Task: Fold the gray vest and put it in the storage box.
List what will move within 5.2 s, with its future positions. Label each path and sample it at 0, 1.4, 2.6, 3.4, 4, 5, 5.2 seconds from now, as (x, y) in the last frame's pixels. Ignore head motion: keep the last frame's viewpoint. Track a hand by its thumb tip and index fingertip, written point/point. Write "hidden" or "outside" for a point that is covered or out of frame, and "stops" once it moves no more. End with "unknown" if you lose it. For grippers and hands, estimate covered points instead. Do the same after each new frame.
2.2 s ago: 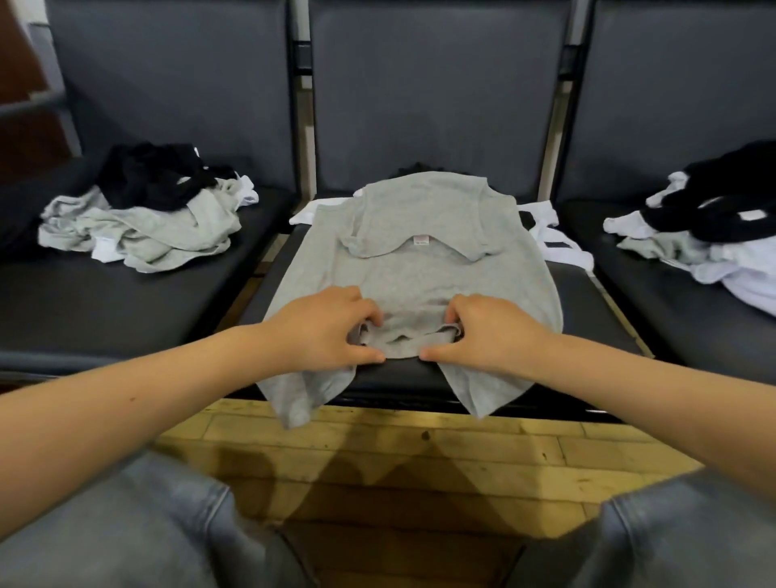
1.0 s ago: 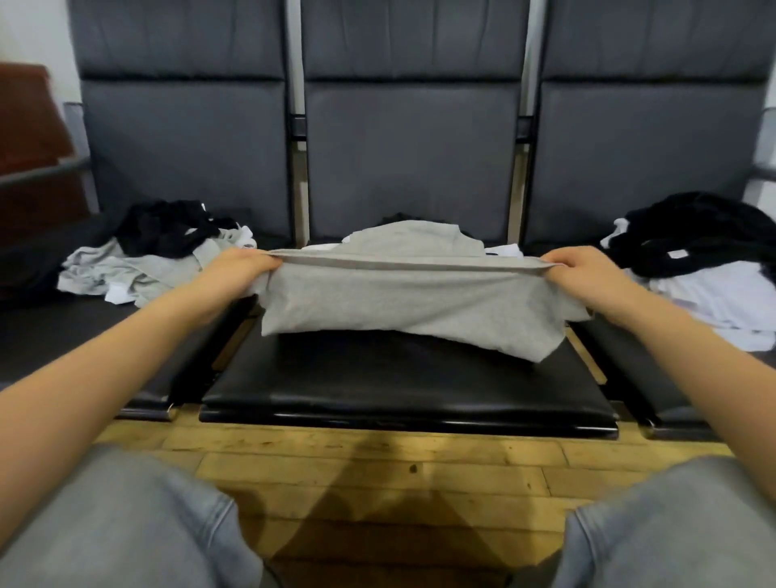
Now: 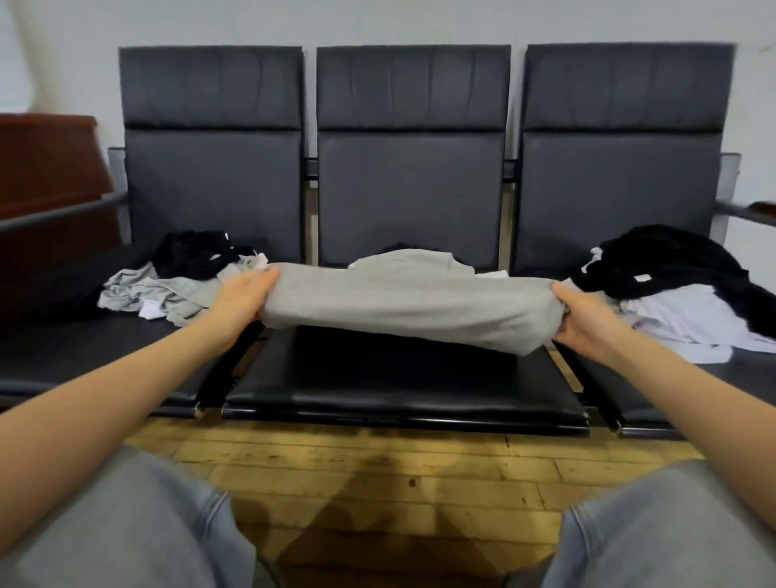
gray vest: (412, 303) (400, 314) (399, 310) (403, 333) (403, 360) (374, 363) (384, 363)
left hand: (278, 266)/(288, 278) (303, 259)/(304, 272) (321, 312)/(318, 316) (305, 316)/(301, 327) (326, 319)/(324, 308) (373, 332)/(339, 342) (374, 329)/(357, 342)
right hand: (547, 286)/(533, 285) (486, 261)/(489, 266) (475, 309)/(486, 312) (490, 324)/(494, 325) (485, 333)/(486, 339) (407, 331)/(439, 345) (404, 343)/(419, 347)

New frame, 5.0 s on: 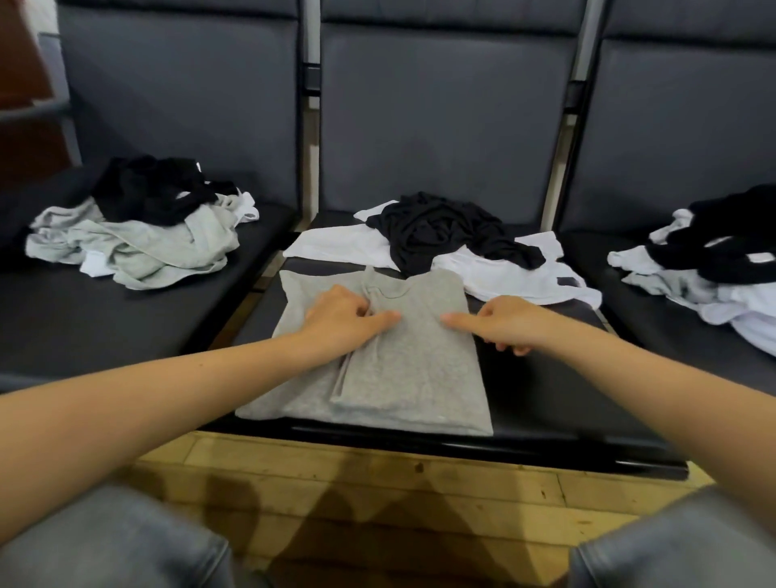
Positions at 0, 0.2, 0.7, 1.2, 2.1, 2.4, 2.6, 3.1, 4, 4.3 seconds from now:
gray vest: (394, 354) (406, 353) (439, 327) (395, 341) (407, 278) (383, 255) (366, 205) (368, 199) outside outside
left hand: (393, 310)/(348, 324) (393, 305)/(372, 322) (397, 287)/(395, 281) (365, 277)/(368, 287) (352, 237)/(394, 300) (342, 187)/(369, 211) (327, 148)/(350, 167) (309, 173)/(332, 172) outside outside
right hand: (440, 314)/(482, 335) (435, 329)/(455, 337) (484, 241)/(490, 264) (399, 281)/(386, 298) (412, 257)/(400, 239) (396, 244)/(392, 243) (387, 225)/(381, 240) (405, 213)/(389, 225) (130, 232)/(137, 232) outside

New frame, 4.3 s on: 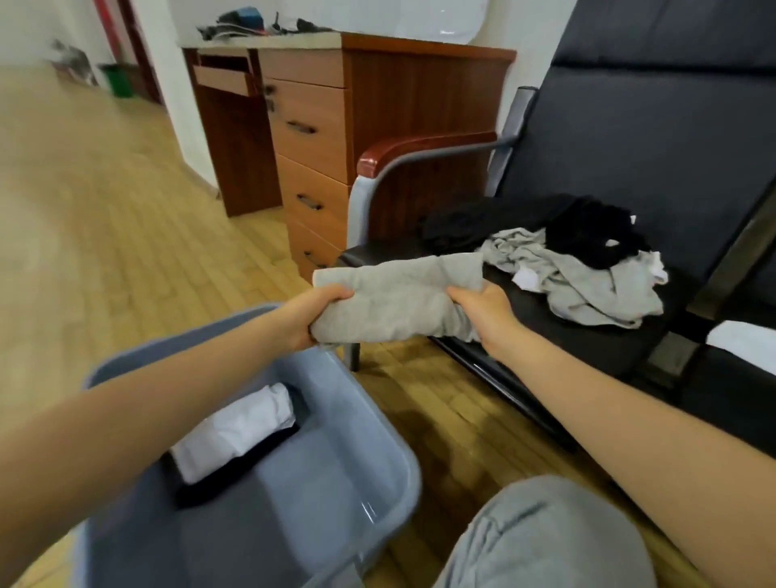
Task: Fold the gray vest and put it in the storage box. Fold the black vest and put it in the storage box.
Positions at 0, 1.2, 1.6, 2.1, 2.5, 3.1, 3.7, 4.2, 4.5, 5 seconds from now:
gray vest: (398, 299) (221, 418) (244, 404) hidden hidden hidden hidden hidden hidden hidden
left hand: (353, 293)/(352, 298) (174, 437)/(166, 446) (274, 316)/(289, 336) (757, 268)/outside outside outside outside outside outside outside
right hand: (446, 287)/(446, 278) (274, 397)/(282, 386) (323, 310)/(319, 326) outside outside outside outside outside outside outside

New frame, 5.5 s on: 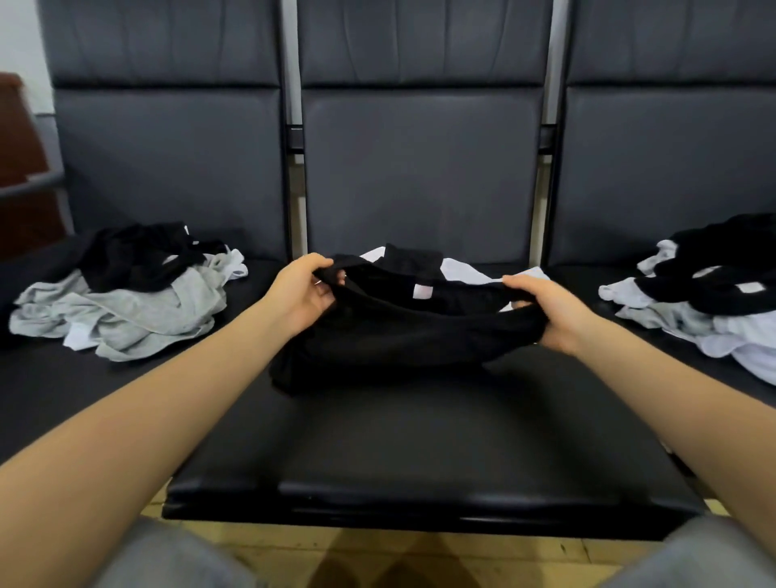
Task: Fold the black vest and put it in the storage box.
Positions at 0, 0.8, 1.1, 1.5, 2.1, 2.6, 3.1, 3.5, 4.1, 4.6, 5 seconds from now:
black vest: (406, 330) (402, 336) (403, 333) (402, 331) outside hidden (415, 285) (412, 372) (409, 379) (419, 416) (410, 411)
left hand: (333, 267)/(328, 263) (345, 274)/(350, 277) (334, 266)/(337, 273) (337, 251)/(346, 275) outside unknown
right hand: (499, 282)/(508, 292) (489, 315)/(487, 313) (507, 280)/(502, 287) (504, 250)/(493, 253) outside unknown

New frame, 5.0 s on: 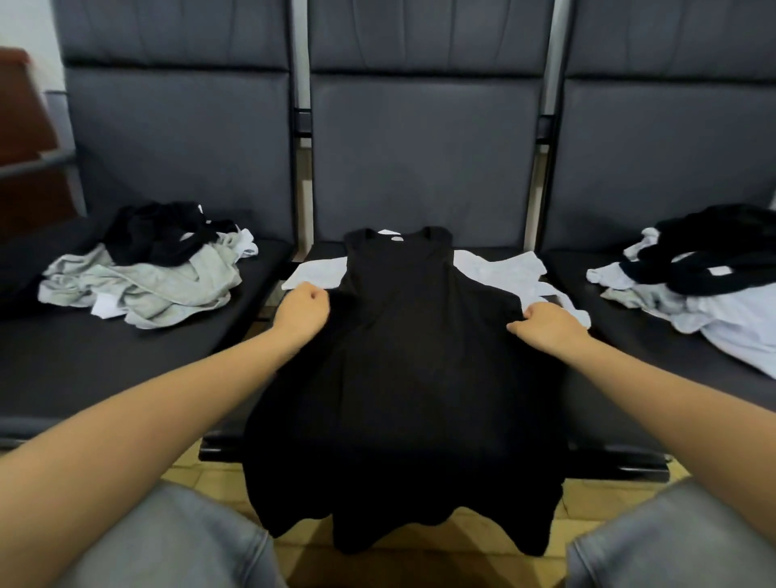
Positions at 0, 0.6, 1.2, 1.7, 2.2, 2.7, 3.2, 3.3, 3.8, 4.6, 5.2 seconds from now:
black vest: (410, 382) (402, 379) (402, 377) (420, 385) (415, 379) (411, 371) (411, 371) (412, 373) (411, 371) (404, 345) (407, 327)
left hand: (318, 291)/(317, 301) (269, 299)/(259, 330) (297, 354)/(276, 357) (295, 353)/(273, 360) (309, 330)/(293, 333) (301, 289)/(304, 274) (290, 284)/(293, 269) (291, 290)/(293, 278) (331, 257)/(337, 258) (364, 237)/(350, 230) (356, 184)/(355, 194)
right hand: (513, 323)/(530, 326) (511, 308)/(527, 314) (507, 371)/(495, 362) (599, 439)/(633, 421) (537, 339)/(553, 354) (526, 283)/(523, 292) (538, 282)/(539, 295) (551, 281)/(549, 298) (505, 252)/(503, 264) (440, 230)/(446, 238) (455, 186)/(457, 188)

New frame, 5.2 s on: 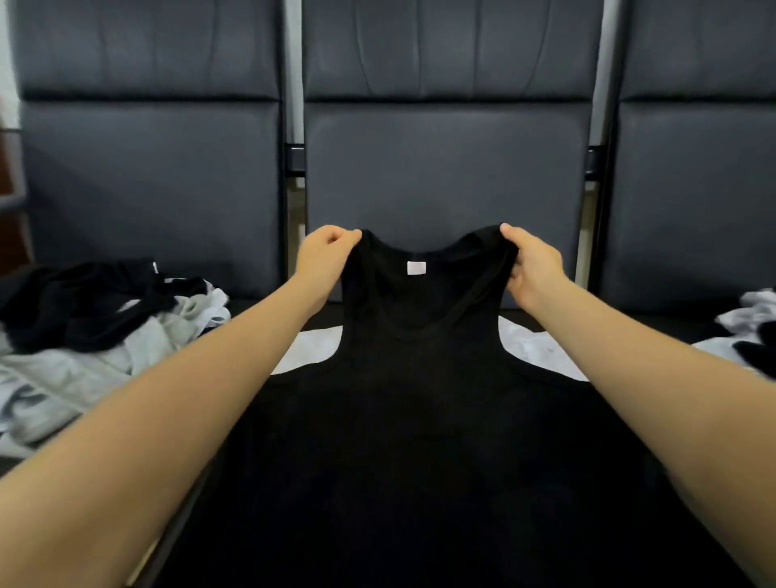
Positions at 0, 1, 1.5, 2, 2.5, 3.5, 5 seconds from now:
black vest: (430, 443) (458, 561) (439, 547) (438, 490) (444, 511) (446, 508) (468, 432)
left hand: (357, 232)/(355, 245) (336, 388)/(340, 378) (344, 360)/(329, 368) (359, 302)/(343, 298) (386, 323)/(373, 316) outside (285, 407)/(287, 426)
right hand: (491, 233)/(494, 236) (512, 360)/(515, 346) (502, 363)/(520, 367) (495, 306)/(514, 303) (500, 329)/(508, 316) outside (760, 484)/(750, 479)

